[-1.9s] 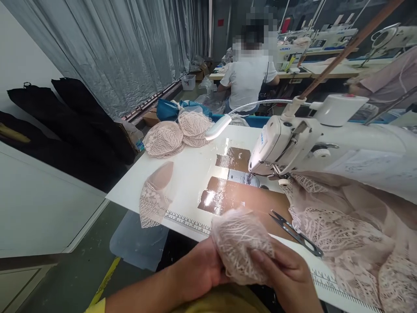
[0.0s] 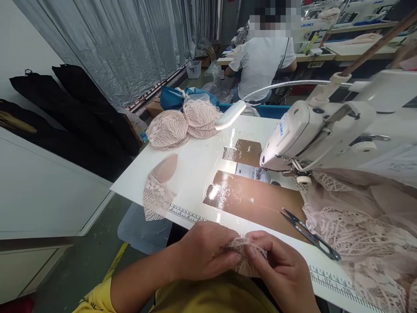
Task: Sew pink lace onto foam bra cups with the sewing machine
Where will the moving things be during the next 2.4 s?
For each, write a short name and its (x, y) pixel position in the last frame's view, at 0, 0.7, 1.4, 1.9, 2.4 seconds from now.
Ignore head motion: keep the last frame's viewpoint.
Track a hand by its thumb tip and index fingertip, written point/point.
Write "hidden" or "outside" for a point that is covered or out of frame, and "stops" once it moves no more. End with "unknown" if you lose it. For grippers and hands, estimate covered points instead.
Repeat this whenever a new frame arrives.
pink lace-covered foam bra cup: (246, 256) (246, 260) (243, 249) (226, 176) (239, 195)
left hand: (239, 257)/(236, 252) (239, 247)/(238, 254) (252, 224)/(244, 227) (244, 182)/(242, 187) (257, 189)/(259, 190)
right hand: (247, 245)/(250, 256) (248, 245)/(245, 243) (260, 222)/(258, 231) (283, 198)/(273, 199) (274, 201)/(255, 196)

